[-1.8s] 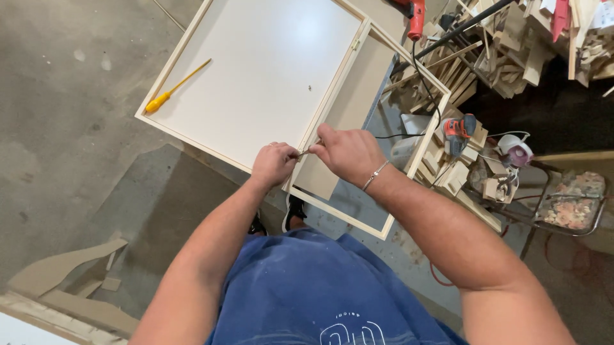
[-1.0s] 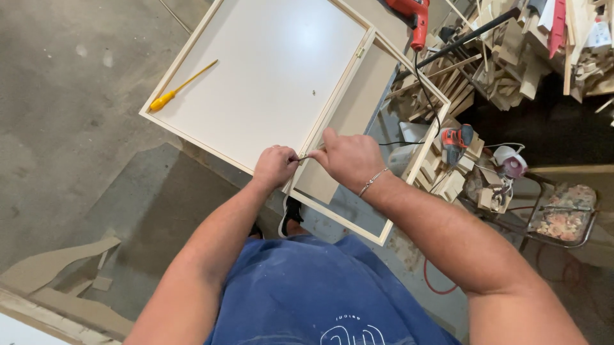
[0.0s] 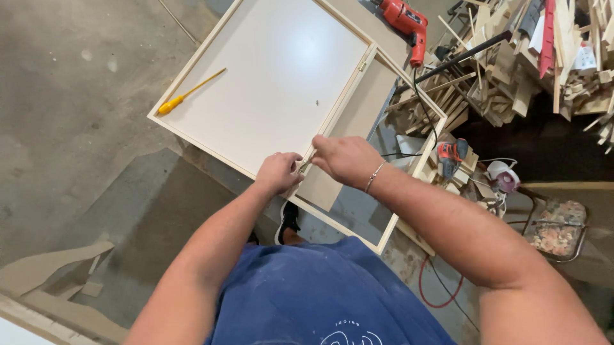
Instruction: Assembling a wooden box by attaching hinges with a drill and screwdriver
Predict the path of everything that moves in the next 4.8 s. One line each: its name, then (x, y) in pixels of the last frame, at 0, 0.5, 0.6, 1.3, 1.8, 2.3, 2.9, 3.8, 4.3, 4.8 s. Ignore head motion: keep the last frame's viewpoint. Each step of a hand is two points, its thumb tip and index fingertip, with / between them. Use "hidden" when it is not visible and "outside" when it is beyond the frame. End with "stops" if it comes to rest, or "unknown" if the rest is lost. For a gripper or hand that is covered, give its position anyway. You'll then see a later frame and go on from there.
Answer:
left hand: (299, 177)/(301, 161) (303, 173)/(304, 161) (303, 174)/(305, 162) (314, 168)/(311, 159) (297, 180)/(299, 172) (299, 181)/(303, 170) (299, 180)/(304, 169) (298, 184)/(304, 169) stops
right hand: (313, 162)/(323, 152) (317, 157)/(332, 145) (317, 164)/(318, 148) (310, 165)/(316, 148) (314, 150)/(311, 155) (321, 161)/(319, 154) (314, 158)/(319, 158) (317, 157)/(328, 154) (333, 164)/(329, 149) (322, 162)/(316, 157)

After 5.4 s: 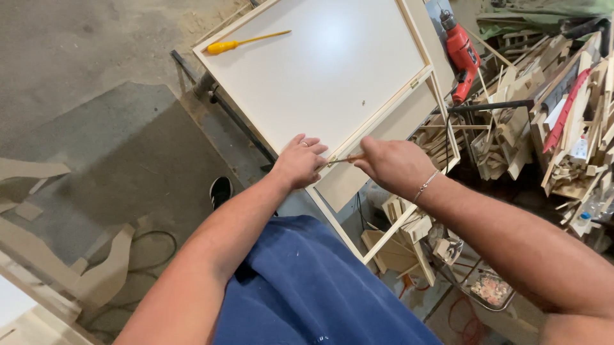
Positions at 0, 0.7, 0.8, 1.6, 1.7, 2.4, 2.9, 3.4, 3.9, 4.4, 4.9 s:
brown-handled screwdriver: (352, 158) (346, 162) (354, 158) (370, 68) (366, 68) (342, 65) stops
yellow screwdriver: (245, 41) (245, 41) (245, 41) (264, 45) (263, 47) (343, 144) (380, 161) (372, 159) (366, 156) (366, 158) (362, 160)
left hand: (318, 179)/(326, 166) (318, 179)/(324, 166) (318, 180)/(322, 167) (225, 58)/(236, 54) (223, 60)/(233, 59) (334, 147)/(331, 148) (320, 170)/(321, 161) (322, 169)/(322, 165) (332, 169)/(338, 153) (355, 163)/(349, 161) (351, 162)/(342, 162)
right hand: (356, 164)/(370, 154) (352, 171)/(355, 157) (361, 164)/(357, 151) (377, 91)/(380, 76) (371, 95)/(374, 77) (360, 157)/(358, 149) (386, 159)/(386, 159) (377, 156)/(379, 156) (366, 158)/(375, 154) (370, 159)/(376, 157) (364, 162)/(367, 159)

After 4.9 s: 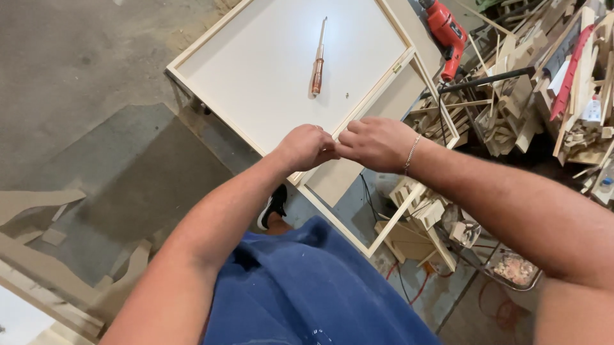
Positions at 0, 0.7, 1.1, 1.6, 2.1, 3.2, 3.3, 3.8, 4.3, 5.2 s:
left hand: (338, 154)/(329, 155) (340, 158)/(328, 158) (341, 160)/(331, 158) (343, 162)/(332, 159) (335, 159)/(330, 157) (334, 160)/(325, 158) (335, 159)/(325, 157) (337, 159)/(332, 157) (335, 159)/(331, 158) (308, 173)/(301, 162)
right hand: (347, 152)/(349, 149) (347, 155)/(352, 154) (352, 157)/(351, 157) (354, 156)/(352, 156) (357, 156)/(353, 154) (348, 154)/(349, 153) (342, 149)/(344, 147) (349, 152)/(353, 153) (348, 151)/(349, 151) (353, 160)/(357, 162)

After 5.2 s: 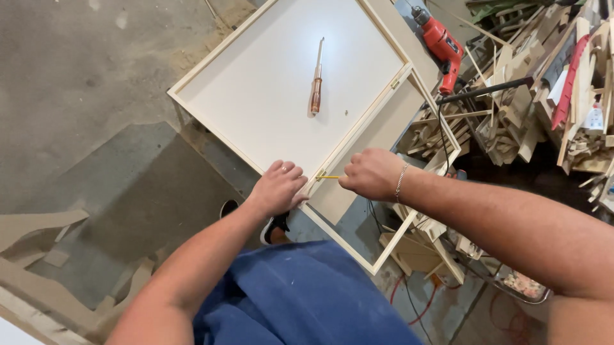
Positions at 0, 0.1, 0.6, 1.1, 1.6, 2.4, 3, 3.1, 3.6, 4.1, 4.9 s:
brown-handled screwdriver: (318, 78) (318, 78) (318, 78) (318, 78) (318, 78) (318, 78) (318, 78) (318, 78) (318, 78) (340, 83) (368, 157)
yellow screwdriver: (335, 177) (334, 175) (337, 177) (331, 176) (339, 177) (340, 166) (337, 163) (343, 165) (403, 231) (413, 240) (430, 197)
left hand: (307, 192)/(300, 181) (300, 193)/(285, 194) (304, 202)/(299, 215) (304, 199)/(297, 212) (306, 199)/(299, 213) (304, 201)/(297, 215) (304, 200)/(297, 212) (304, 200)/(297, 213) (323, 147)/(307, 150) (343, 103)/(332, 104) (344, 202)/(332, 194)
right hand: (352, 179)/(355, 181) (352, 178)/(355, 179) (346, 178)/(344, 175) (350, 182)/(351, 182) (355, 179)/(348, 177) (358, 166)/(359, 168) (348, 163)/(344, 166) (352, 162)/(348, 163) (399, 244)/(395, 247) (409, 250)/(404, 252) (421, 202)/(415, 202)

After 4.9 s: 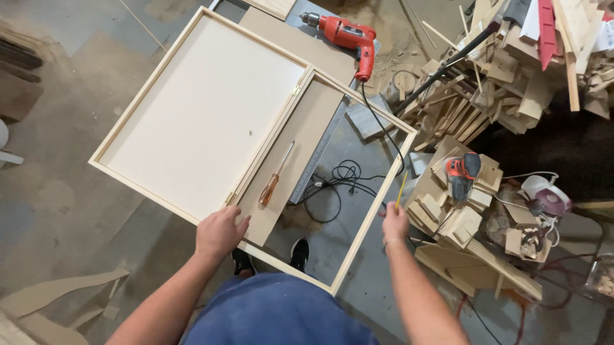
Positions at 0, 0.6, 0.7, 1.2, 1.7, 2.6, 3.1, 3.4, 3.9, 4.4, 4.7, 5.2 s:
yellow screwdriver: (400, 195) (445, 109) (442, 105) (415, 180) (395, 229) (245, 158) (272, 148) (283, 147) (241, 203) (230, 208) (249, 183) (323, 50)
wooden box with hinged frame lid: (235, 131) (235, 131) (235, 131) (235, 131) (245, 139) (205, 120) (207, 114) (213, 115) (207, 113) (205, 111) (206, 113) (205, 124)
left hand: (250, 221)/(239, 215) (213, 260)/(209, 266) (213, 262)/(209, 268) (216, 239)/(211, 238) (221, 236)/(223, 222) (212, 226)/(207, 226) (206, 221)/(205, 224) (205, 221)/(205, 227) (203, 222)/(202, 230) (202, 220)/(196, 225) (210, 221)/(190, 209) (217, 219)/(208, 216)
right hand: (388, 202)/(385, 205) (430, 120)/(440, 114) (430, 114)/(437, 107) (409, 184)/(398, 190) (383, 233)/(384, 235) (245, 177)/(242, 175) (277, 160)/(279, 164) (289, 159)/(292, 162) (259, 197)/(237, 183) (248, 203)/(228, 189) (259, 184)/(250, 178) (318, 64)/(321, 58)

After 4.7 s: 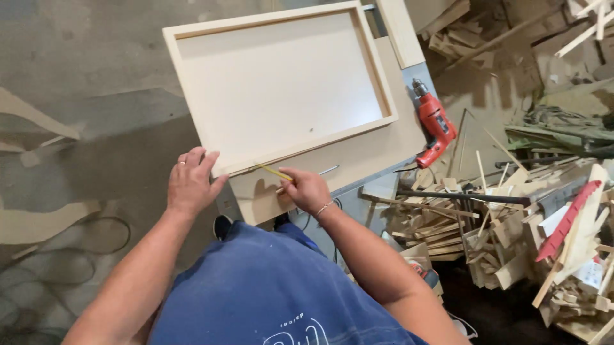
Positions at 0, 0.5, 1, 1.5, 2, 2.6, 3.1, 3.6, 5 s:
yellow screwdriver: (278, 173) (416, 113) (411, 111) (411, 114) (419, 111) (420, 107) (406, 117) hidden (298, 123)
wooden box with hinged frame lid: (283, 84) (279, 85) (288, 84) (288, 82) (279, 83) (280, 86) (286, 83) (282, 79) (265, 85)
left hand: (223, 177)/(215, 155) (226, 179)/(221, 171) (228, 177)/(209, 161) (219, 169)/(212, 174) (216, 170)/(206, 173) (212, 169)/(199, 166) (215, 170)/(198, 160) (220, 169)/(200, 150) (213, 166)/(198, 145)
right hand: (286, 181)/(282, 170) (394, 125)/(398, 121) (389, 118)/(391, 116) (391, 117)/(392, 115) (397, 118)/(394, 117) (393, 118)/(391, 118) (398, 133)/(402, 125) (382, 114)/(393, 100) (203, 32)/(210, 33)

